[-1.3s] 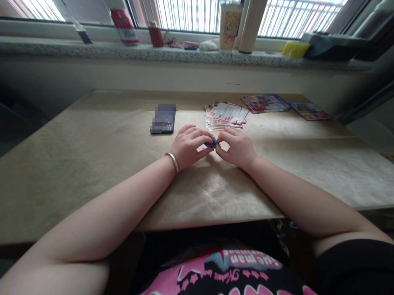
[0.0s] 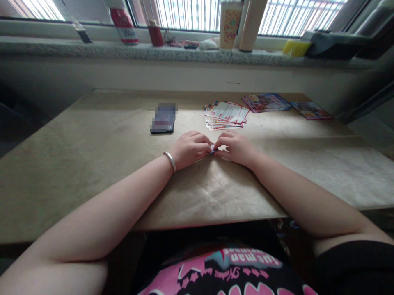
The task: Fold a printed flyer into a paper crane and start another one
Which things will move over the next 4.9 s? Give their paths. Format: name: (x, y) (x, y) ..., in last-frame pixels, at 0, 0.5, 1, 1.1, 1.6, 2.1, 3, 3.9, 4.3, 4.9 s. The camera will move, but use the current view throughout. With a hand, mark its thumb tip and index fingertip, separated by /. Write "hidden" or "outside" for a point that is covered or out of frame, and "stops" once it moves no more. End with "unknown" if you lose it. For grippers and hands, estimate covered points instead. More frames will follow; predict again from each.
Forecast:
folded printed paper crane: (212, 149) (211, 147) (210, 147) (210, 147) (209, 148) (208, 149) (209, 142) (208, 141) (208, 143) (209, 140)
left hand: (210, 151)/(209, 154) (207, 152)/(212, 155) (205, 152)/(211, 154) (205, 153)/(213, 154) (204, 148)/(207, 138) (203, 147)/(209, 143) (205, 142)/(205, 142) (211, 143)/(209, 142) stops

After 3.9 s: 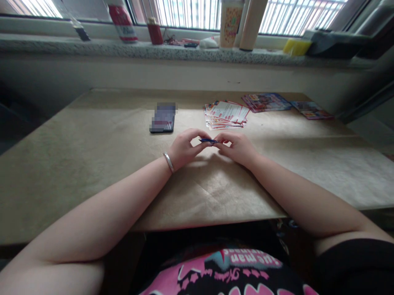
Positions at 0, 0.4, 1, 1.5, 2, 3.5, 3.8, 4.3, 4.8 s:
left hand: (212, 143)/(210, 142) (211, 142)/(211, 144) (211, 144)/(208, 143) (209, 143)/(206, 149) (208, 141)/(205, 148) (212, 141)/(213, 131) (212, 142)/(208, 135) (213, 143)/(204, 139) (213, 144)/(208, 140)

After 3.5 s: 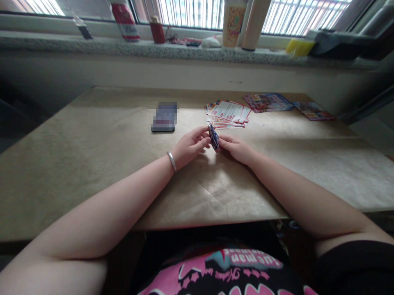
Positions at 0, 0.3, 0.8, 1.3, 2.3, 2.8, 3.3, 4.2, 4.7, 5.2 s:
folded printed paper crane: (214, 138) (214, 140) (208, 145) (210, 145) (210, 145) (211, 149) stops
left hand: (214, 140)/(214, 131) (214, 142)/(210, 135) (215, 143)/(205, 139) (215, 144)/(209, 140) (212, 143)/(209, 147) (214, 143)/(208, 145) (215, 148)/(210, 149) (215, 147)/(211, 145) stops
right hand: (215, 140)/(214, 148) (213, 142)/(215, 152) (212, 146)/(212, 145) (214, 143)/(216, 146) (210, 150)/(217, 148) (214, 145)/(214, 142) (215, 150)/(213, 143) (214, 146)/(213, 140) (213, 147)/(214, 138) (215, 147)/(212, 144)

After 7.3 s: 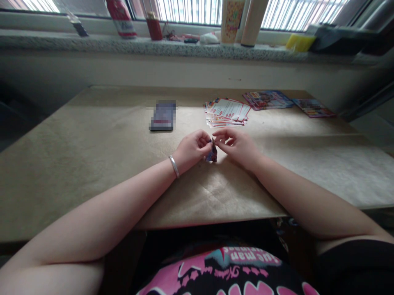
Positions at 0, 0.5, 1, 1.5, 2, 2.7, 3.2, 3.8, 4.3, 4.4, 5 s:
folded printed paper crane: (212, 152) (213, 150) (212, 151) (210, 151) (210, 151) (209, 149) (208, 146) (208, 146) (207, 144) stops
left hand: (213, 146)/(209, 144) (218, 146)/(211, 142) (220, 150)/(214, 145) (222, 151)/(214, 147) (221, 152)/(213, 151) (218, 148)/(214, 148) (215, 146)/(211, 149) (213, 144)/(209, 147) (218, 142)/(210, 147) stops
right hand: (216, 143)/(213, 138) (216, 146)/(214, 142) (219, 146)/(218, 146) (219, 145)/(219, 146) (220, 147)/(218, 148) (218, 147)/(219, 148) (214, 147)/(219, 147) (213, 147)/(216, 148) (211, 149)/(214, 148) (210, 149)/(215, 148) (214, 145)/(215, 147)

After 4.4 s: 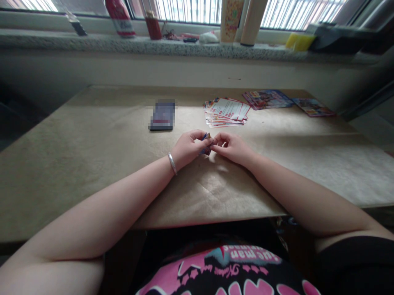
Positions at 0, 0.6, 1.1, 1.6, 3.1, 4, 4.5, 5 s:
folded printed paper crane: (207, 143) (209, 142) (213, 138) (214, 139) (214, 136) stops
left hand: (219, 141)/(210, 146) (218, 142)/(213, 138) (216, 144)/(210, 142) (210, 141)/(206, 134) (217, 139)/(212, 139) (213, 138)/(208, 137) (213, 139)/(207, 138) (216, 137)/(209, 139)
right hand: (209, 148)/(214, 147) (213, 144)/(215, 146) (216, 144)/(218, 142) (220, 130)/(219, 140) (216, 139)/(217, 142) (216, 139)/(218, 139) (216, 139)/(218, 139) (210, 137)/(212, 139)

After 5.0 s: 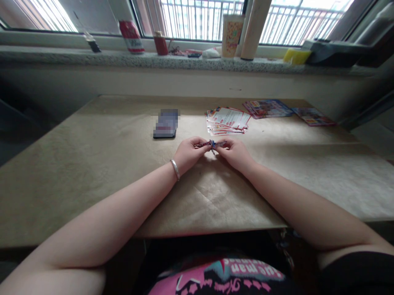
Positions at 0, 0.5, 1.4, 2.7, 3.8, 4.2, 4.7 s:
folded printed paper crane: (213, 145) (214, 143) (214, 143) (215, 141) (215, 140) (214, 138) (214, 136)
left hand: (217, 147)/(210, 148) (214, 144)/(210, 145) (213, 142)/(209, 144) (210, 140)/(212, 142) (210, 139)/(212, 142) (206, 133)/(208, 138) (206, 134)/(208, 138)
right hand: (211, 147)/(213, 148) (217, 142)/(221, 143) (217, 142)/(219, 143) (217, 139)/(217, 138) (218, 137)/(218, 138) (220, 135)/(218, 139) (225, 132)/(220, 134)

